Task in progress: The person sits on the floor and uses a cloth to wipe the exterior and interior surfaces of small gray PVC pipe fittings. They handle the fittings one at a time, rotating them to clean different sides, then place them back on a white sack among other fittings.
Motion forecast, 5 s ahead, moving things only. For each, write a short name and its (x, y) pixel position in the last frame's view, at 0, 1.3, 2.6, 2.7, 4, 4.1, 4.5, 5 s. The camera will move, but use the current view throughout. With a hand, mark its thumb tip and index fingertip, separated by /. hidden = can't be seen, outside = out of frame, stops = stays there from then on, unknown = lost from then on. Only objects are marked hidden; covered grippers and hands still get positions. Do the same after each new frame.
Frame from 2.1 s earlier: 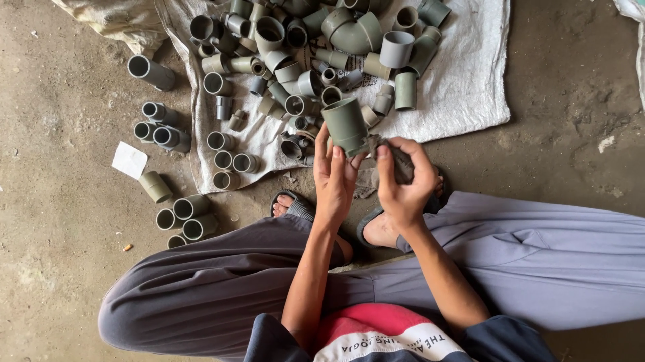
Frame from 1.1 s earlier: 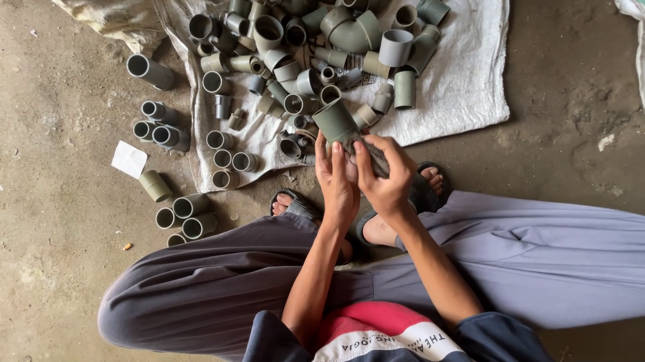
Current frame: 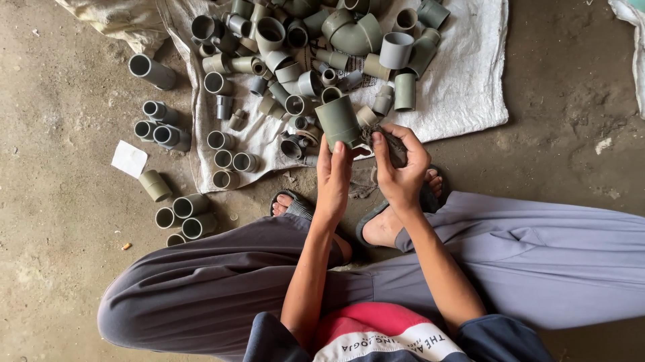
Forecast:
green-gray threaded PVC adapter: (340, 123) (329, 125) (348, 119) (342, 126) (416, 95) (416, 89) (364, 134) (370, 153)
gray-brown cloth rag: (388, 151) (377, 156) (374, 154) (374, 169) (475, 146) (459, 144) (420, 142) (407, 145)
left hand: (337, 150)/(335, 124) (333, 150)/(325, 128) (342, 143)/(340, 137) (328, 140)/(322, 133) (430, 102)/(403, 83) (432, 98)/(397, 74) (382, 142)/(344, 112) (356, 150)/(358, 128)
right hand: (377, 133)/(376, 130) (360, 143)/(361, 141) (360, 136)/(359, 133) (385, 126)/(380, 126) (513, 103)/(508, 107) (488, 102)/(483, 106) (419, 121)/(420, 119) (396, 131)/(400, 124)

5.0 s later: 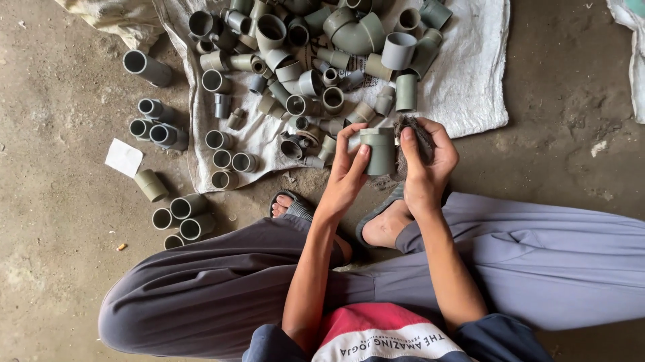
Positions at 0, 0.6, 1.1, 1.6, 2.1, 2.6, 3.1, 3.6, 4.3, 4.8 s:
green-gray threaded PVC adapter: (377, 151) (371, 145) (367, 143) (372, 146) (389, 148) (370, 150) (370, 149) (364, 145) stops
gray-brown cloth rag: (415, 144) (413, 146) (404, 148) (412, 140) (422, 137) (406, 152) (414, 141) (419, 139) (407, 142) (398, 151)
left hand: (363, 148)/(364, 125) (364, 148)/(357, 122) (369, 147)/(349, 110) (358, 145)/(355, 116) (395, 158)/(363, 113) (350, 147)/(353, 126) (343, 144)/(348, 119) (362, 142)/(347, 116) (349, 143)/(351, 122) (369, 151)/(347, 125)
right hand: (405, 128)/(409, 122) (400, 129)/(399, 125) (392, 132)/(395, 130) (404, 123)/(402, 120) (414, 120)/(412, 117) (390, 136)/(394, 133) (403, 126)/(403, 123) (411, 124)/(410, 119) (395, 128)/(395, 123) (384, 134)/(388, 131)

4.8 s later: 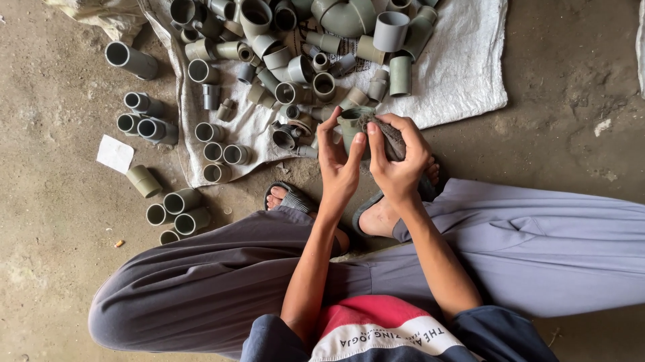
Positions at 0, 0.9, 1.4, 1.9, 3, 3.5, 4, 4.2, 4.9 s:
green-gray threaded PVC adapter: (355, 130) (360, 134) (368, 136) (369, 136) (351, 127) (370, 144) (362, 140) (364, 145) (364, 148)
gray-brown cloth rag: (388, 139) (396, 126) (408, 124) (413, 131) (403, 150) (408, 142) (405, 147) (403, 142) (402, 153)
left hand: (360, 139)/(336, 113) (351, 136)/(341, 116) (366, 141)/(354, 120) (375, 155)/(333, 113) (367, 142)/(337, 103) (385, 162)/(372, 122) (378, 158)/(362, 113) (383, 165)/(371, 119) (372, 172)/(365, 122)
right hand: (373, 121)/(377, 117) (382, 113)/(383, 105) (396, 111)/(397, 107) (409, 117)/(408, 113) (381, 136)/(381, 129) (392, 124)/(391, 120) (386, 133)/(386, 130) (386, 126)/(387, 124) (385, 144)/(384, 141)

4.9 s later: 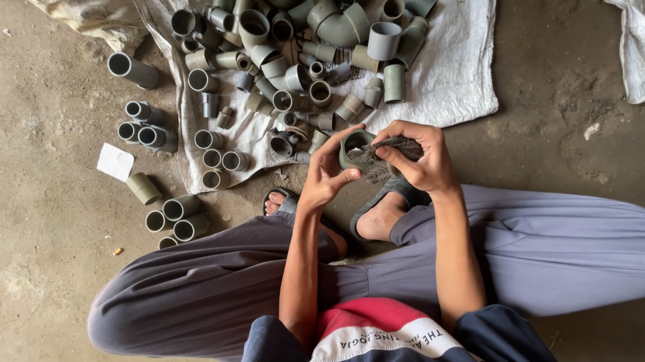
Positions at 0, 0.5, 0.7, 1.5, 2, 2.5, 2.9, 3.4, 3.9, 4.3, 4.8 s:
green-gray threaded PVC adapter: (357, 150) (346, 147) (346, 145) (347, 156) (350, 158) (350, 155) (361, 161) (351, 150) (343, 147) (334, 168) (48, 224)
gray-brown cloth rag: (393, 154) (408, 143) (390, 156) (394, 155) (399, 157) (406, 151) (401, 147) (396, 149) (385, 150) (362, 149) (352, 153)
left hand: (364, 173)/(357, 125) (355, 172)/(341, 119) (358, 169)/(340, 119) (367, 178)/(347, 136) (367, 183)/(348, 141) (372, 170)/(349, 137) (375, 170)/(364, 143) (368, 155)/(344, 135) (356, 156)/(334, 132) (336, 179)/(321, 150) (16, 263)/outside
right hand: (376, 145)/(375, 143) (391, 134)/(390, 132) (376, 146)/(375, 142) (372, 145)/(369, 145) (374, 150)/(379, 149) (394, 139)/(398, 137) (378, 134)/(379, 132) (378, 130)/(378, 128) (363, 132)/(364, 132) (337, 139)/(341, 136) (341, 115)/(346, 112)

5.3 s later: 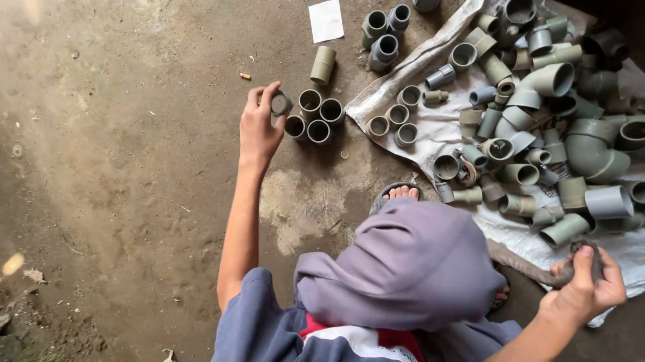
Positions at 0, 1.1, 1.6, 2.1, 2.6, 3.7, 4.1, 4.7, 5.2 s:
gray-brown cloth rag: (549, 271) (547, 279) (564, 275) (621, 298) (610, 284) (607, 287) (585, 280) (569, 273) (575, 277)
olive straight PVC coupling: (521, 174) (521, 174) (521, 174) (521, 174) (521, 174) (637, 194) (634, 167) (545, 185) (536, 183)
beige-gray angled PVC elbow: (498, 151) (498, 151) (498, 151) (498, 151) (522, 139) (526, 148) stops
left hand: (286, 113)/(277, 84) (273, 111)/(286, 120) (395, 86)/(356, 113) (492, 151)/(541, 139) (520, 148)/(524, 129) outside (644, 161)/(635, 136) (537, 197)/(551, 181) (494, 156)/(504, 130)
right hand: (586, 247)/(588, 249) (608, 262)/(614, 261) outside outside outside outside (640, 270)/outside (624, 267)/(624, 268) (626, 268)/(628, 268)

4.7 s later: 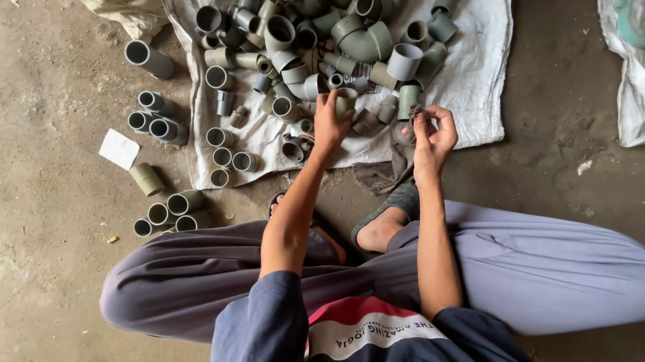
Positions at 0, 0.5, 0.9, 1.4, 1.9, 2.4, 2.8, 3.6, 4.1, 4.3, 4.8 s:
gray-brown cloth rag: (402, 151) (406, 150) (397, 155) (371, 148) (367, 153) (367, 155) (371, 154) (375, 142) (380, 145) (379, 145) (385, 143)
beige-gray angled PVC elbow: (286, 109) (288, 108) (305, 119) (335, 138) (334, 141) (332, 137) (337, 150) (339, 144) (348, 146) (347, 141) (355, 140)
left hand: (354, 113)/(346, 95) (296, 121)/(279, 101) unknown
right hand: (420, 113)/(423, 112) (421, 112)/(424, 110) (414, 117)/(417, 114) (363, 140)/(367, 128) (349, 143)/(351, 139) (356, 145)/(357, 140) (367, 138)/(366, 133) (374, 134)/(375, 126) (377, 134)/(377, 127) (376, 136)/(377, 128) (379, 134)/(382, 125)

